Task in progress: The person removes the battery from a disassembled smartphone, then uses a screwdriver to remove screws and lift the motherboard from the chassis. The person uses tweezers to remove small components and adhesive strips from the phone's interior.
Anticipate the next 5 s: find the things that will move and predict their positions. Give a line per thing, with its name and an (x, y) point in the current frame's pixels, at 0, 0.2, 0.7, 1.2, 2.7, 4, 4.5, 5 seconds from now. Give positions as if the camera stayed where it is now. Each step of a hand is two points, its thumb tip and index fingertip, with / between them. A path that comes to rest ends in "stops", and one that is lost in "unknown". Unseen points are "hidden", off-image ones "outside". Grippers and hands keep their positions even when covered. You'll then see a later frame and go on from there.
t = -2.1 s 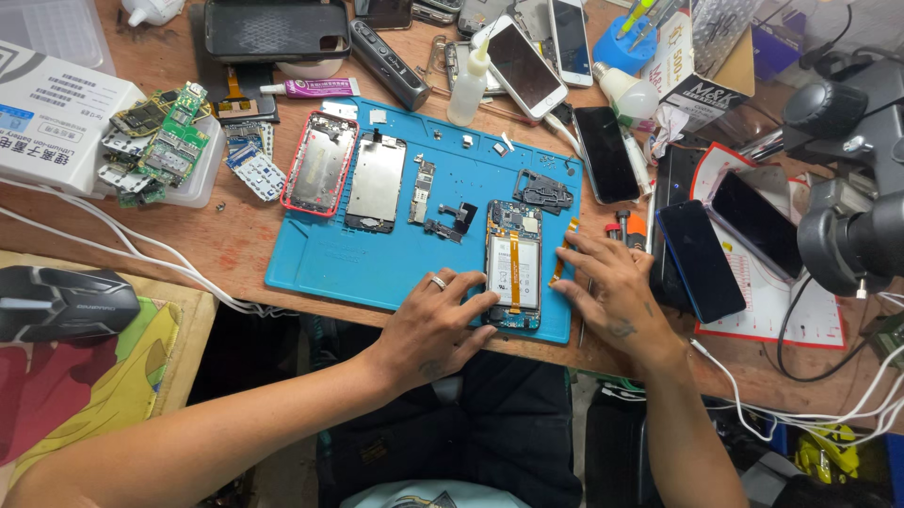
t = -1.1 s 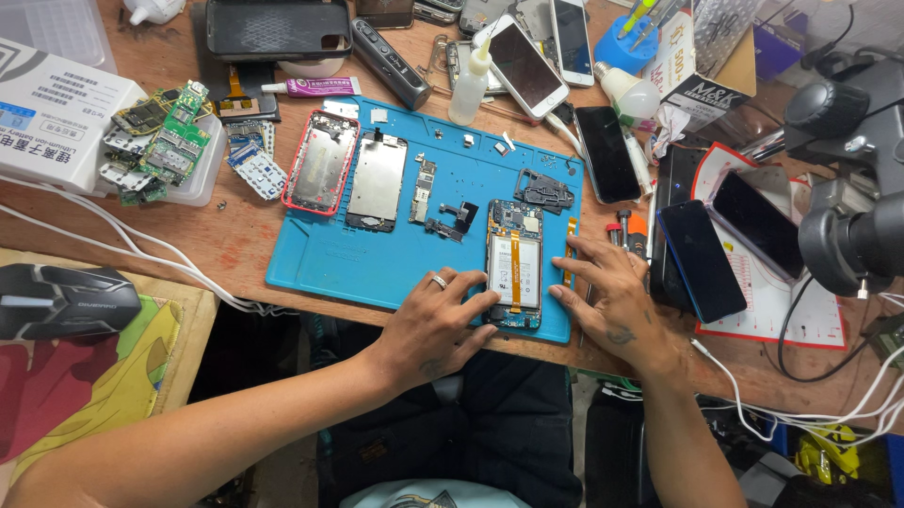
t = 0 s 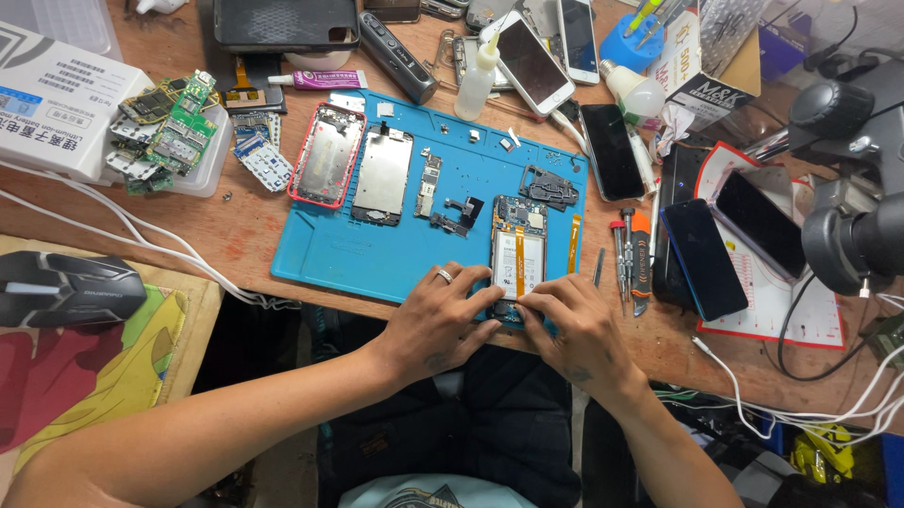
right hand: (522, 313)/(524, 300) (519, 315)/(523, 301) (517, 313)/(522, 302) (515, 314)/(522, 303) (518, 316)/(524, 303) (521, 233)/(525, 229) stops

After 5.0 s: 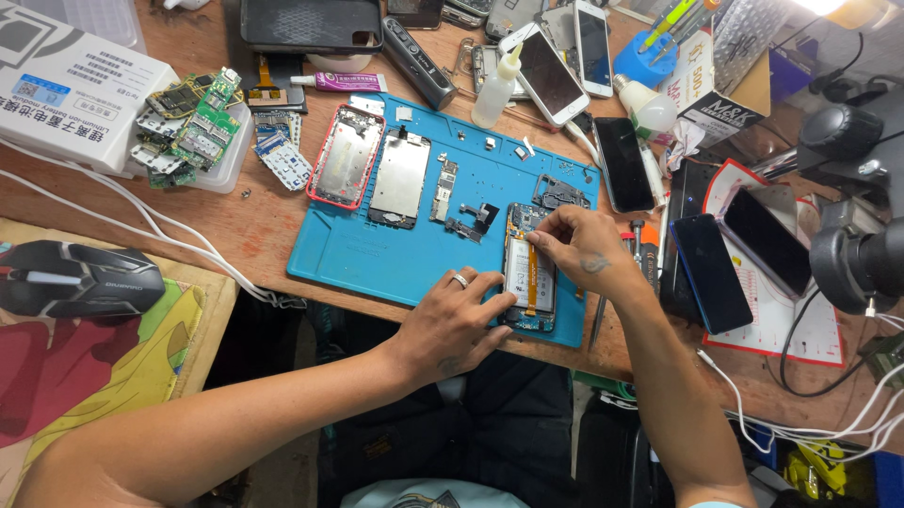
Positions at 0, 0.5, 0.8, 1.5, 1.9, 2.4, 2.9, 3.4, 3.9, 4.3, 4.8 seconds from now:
wide orange flex cable: (533, 277) (532, 277) (524, 276) (587, 269) (586, 258) (586, 259) (588, 262) (583, 289) stops
right hand: (530, 238)/(540, 237) (529, 237)/(543, 238) (536, 241)/(549, 245) (601, 234)/(605, 227) (595, 220)/(601, 217) (589, 227)/(592, 216) (586, 234)/(590, 224) (565, 238)/(571, 232) (524, 245)/(528, 236) stops

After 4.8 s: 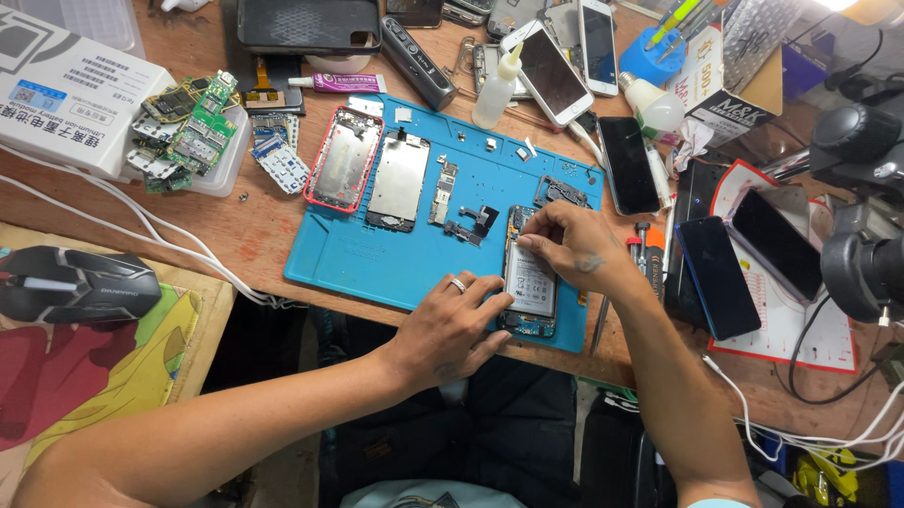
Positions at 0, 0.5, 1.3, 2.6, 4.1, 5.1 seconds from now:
white phone battery: (531, 279) (531, 279) (530, 279) (535, 278) (571, 268) (641, 336)
right hand: (519, 243)/(528, 238) (517, 241)/(529, 235) (520, 239)/(528, 226) (529, 238)/(538, 236) (586, 256)/(580, 235) (634, 321)/(615, 307)

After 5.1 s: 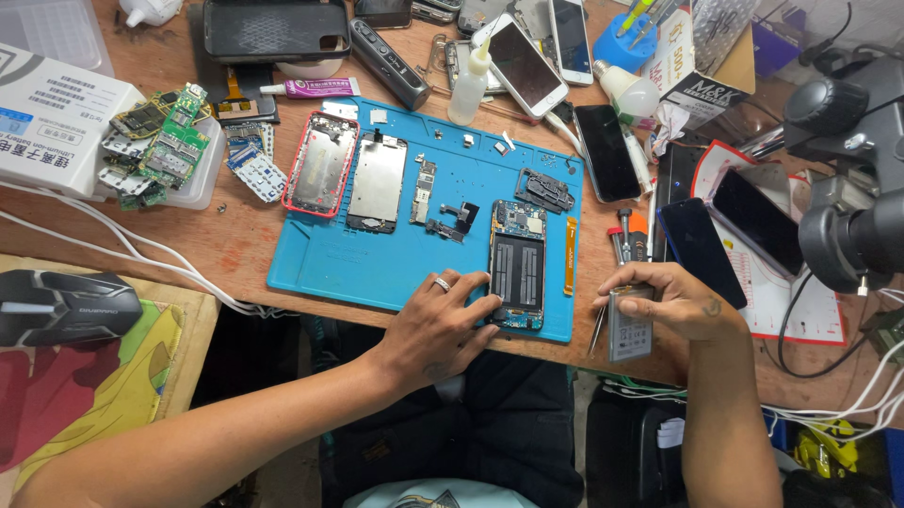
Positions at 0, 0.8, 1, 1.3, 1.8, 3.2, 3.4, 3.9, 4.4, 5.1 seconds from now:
white phone battery: (631, 323) (614, 259) (617, 261) (606, 260) (607, 265) stops
metal tweezers: (600, 319) (600, 319) (600, 319) (600, 319) (600, 319) (630, 324) (642, 325) stops
right hand: (623, 308)/(604, 295) (612, 238)/(612, 217) (606, 239)/(607, 223) (604, 239)/(613, 214) (587, 297)/(627, 217) (623, 342)/(630, 304) (651, 346)/(661, 315) (561, 340)/(579, 321) (544, 318)/(550, 309) (541, 326)/(547, 314)

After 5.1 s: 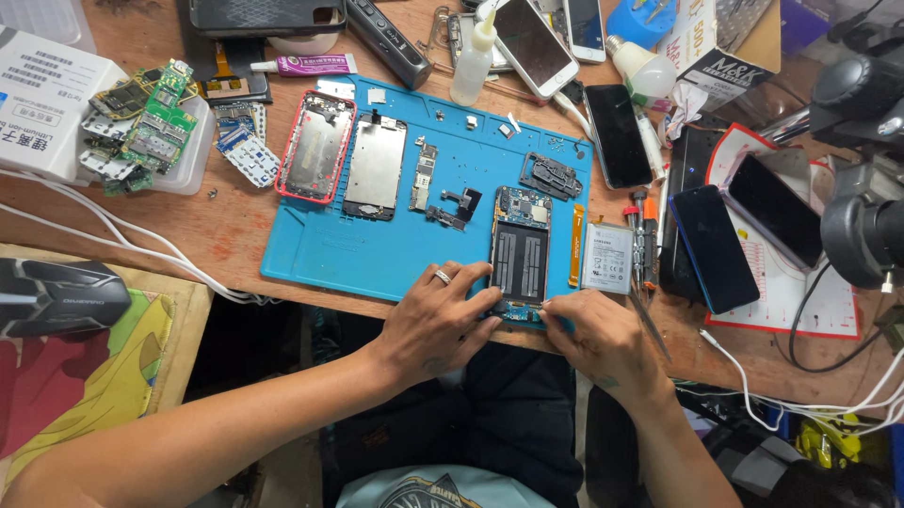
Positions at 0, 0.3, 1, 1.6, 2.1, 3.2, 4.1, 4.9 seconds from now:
right hand: (544, 319)/(551, 307) (546, 318)/(552, 302) (544, 317)/(551, 305) (541, 316)/(550, 307) (554, 311)/(563, 285) (552, 320)/(538, 299) (554, 315)/(557, 303) (543, 311)/(553, 295)

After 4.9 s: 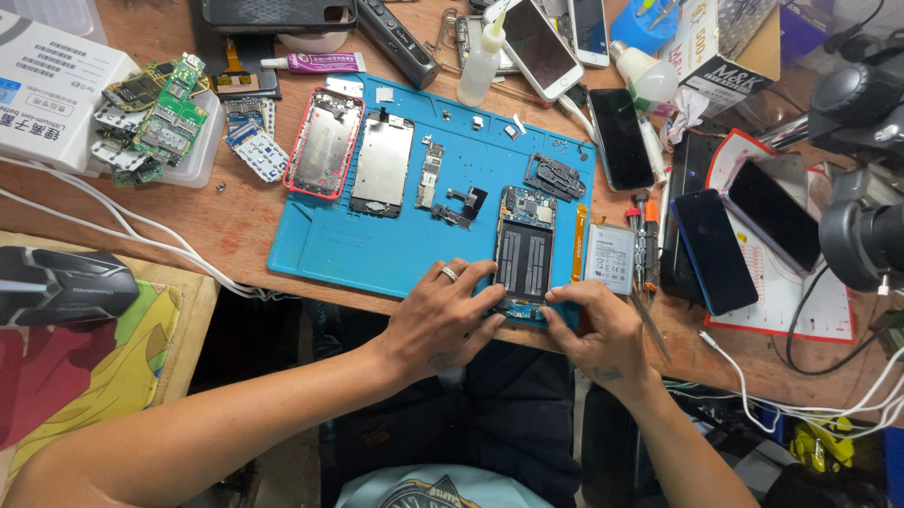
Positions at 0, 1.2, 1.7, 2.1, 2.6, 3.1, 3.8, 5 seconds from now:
right hand: (545, 310)/(556, 295) (545, 310)/(555, 294) (543, 309)/(548, 300) (543, 310)/(549, 304) (556, 305)/(558, 291) (552, 310)/(557, 292) (560, 322)/(544, 302) (558, 310)/(557, 296)

